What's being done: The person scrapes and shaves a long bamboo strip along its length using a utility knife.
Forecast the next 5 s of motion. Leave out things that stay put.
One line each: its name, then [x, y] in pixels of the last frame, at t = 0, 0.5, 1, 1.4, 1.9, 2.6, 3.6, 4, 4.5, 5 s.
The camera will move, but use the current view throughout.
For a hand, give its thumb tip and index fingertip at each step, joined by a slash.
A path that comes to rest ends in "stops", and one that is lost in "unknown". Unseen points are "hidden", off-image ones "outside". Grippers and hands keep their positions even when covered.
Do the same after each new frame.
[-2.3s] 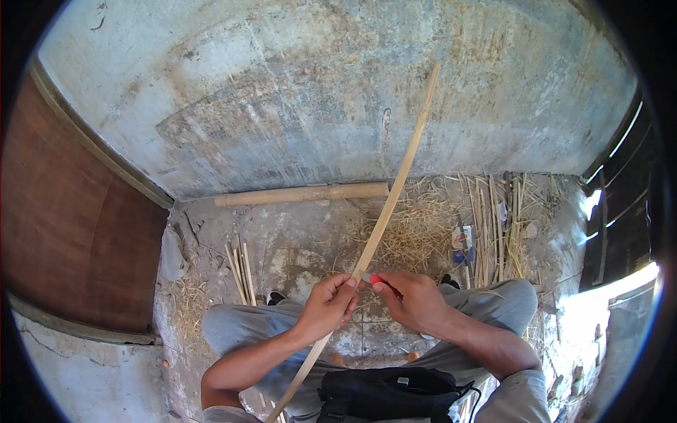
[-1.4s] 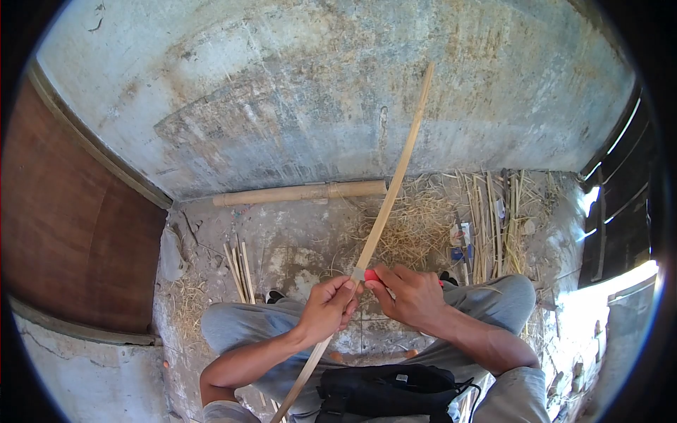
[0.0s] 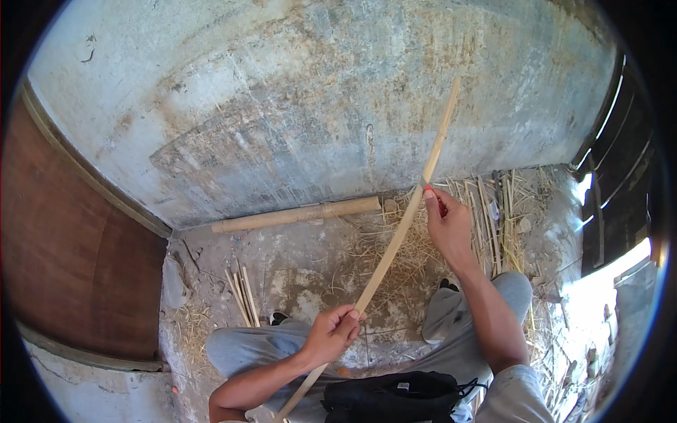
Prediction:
long bamboo strip: [389, 254] [377, 247] [383, 240] [381, 240] [379, 242] [380, 241] [393, 252] [391, 252] [377, 254] [356, 248]
red utility knife: [434, 198] [395, 237] [395, 248] [380, 276] [381, 276] [387, 264] [444, 199] [426, 214] [409, 229] [373, 254]
left hand: [356, 312]/[365, 318] [359, 302]/[365, 291] [356, 301]/[366, 310] [357, 299]/[362, 312] [356, 303]/[356, 316] [355, 305]/[354, 318] [357, 317]/[363, 333] [359, 310]/[367, 330] [359, 299]/[367, 301] [341, 290]/[348, 290]
right hand: [427, 195]/[427, 200] [381, 235]/[386, 245] [392, 254]/[394, 247] [377, 286]/[382, 272] [378, 285]/[384, 271] [383, 271]/[391, 256] [430, 194]/[426, 203] [405, 215]/[405, 218] [389, 230]/[388, 231] [376, 258]/[375, 243]

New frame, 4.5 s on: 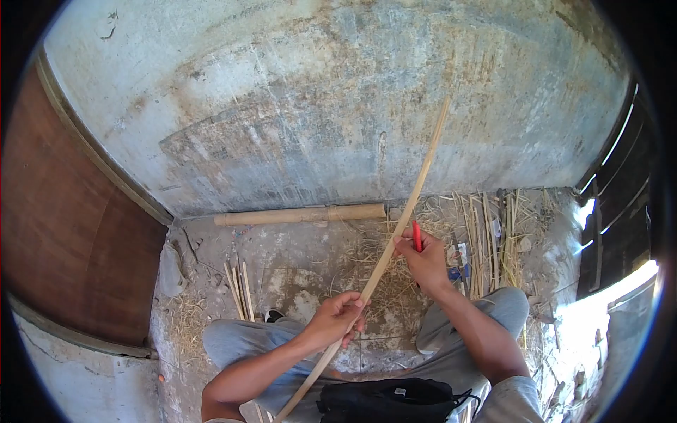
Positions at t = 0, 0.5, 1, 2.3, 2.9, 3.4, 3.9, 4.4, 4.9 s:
long bamboo strip: [384, 260] [364, 252] [362, 255] [367, 262] [366, 259] [358, 264] [350, 276] [346, 279] [346, 286]
red utility knife: [418, 238] [381, 260] [369, 276] [383, 259] [390, 236] [391, 227] [388, 230] [383, 236] [404, 227]
left hand: [363, 303]/[370, 305] [346, 293]/[352, 294] [346, 293]/[353, 287] [346, 297]/[358, 307] [340, 301]/[352, 311] [318, 327]/[330, 337] [295, 368]/[307, 373] [291, 380]/[303, 382] [284, 398]/[293, 398]
right hand: [398, 238]/[396, 238] [385, 264]/[385, 249] [369, 282]/[369, 272] [381, 262]/[387, 253] [387, 240]/[393, 232] [387, 232]/[392, 226] [386, 231]/[390, 227] [381, 236]/[386, 230] [395, 224]/[398, 234]

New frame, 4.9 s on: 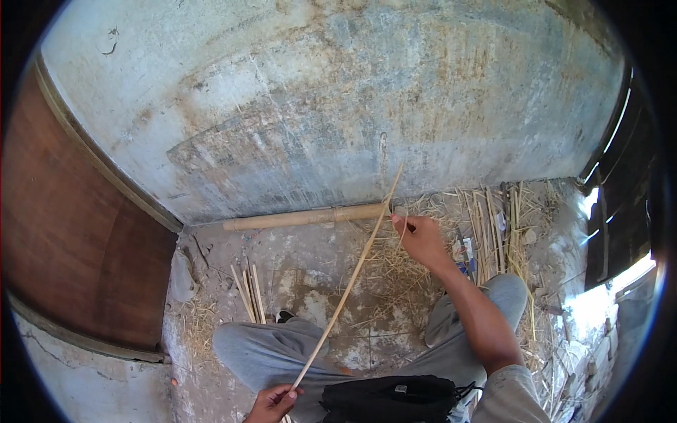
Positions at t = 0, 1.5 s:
long bamboo strip: [351, 281] [371, 265]
left hand: [293, 391]/[302, 391] [353, 282]/[365, 287]
right hand: [395, 220]/[399, 229] [388, 227]/[390, 242]

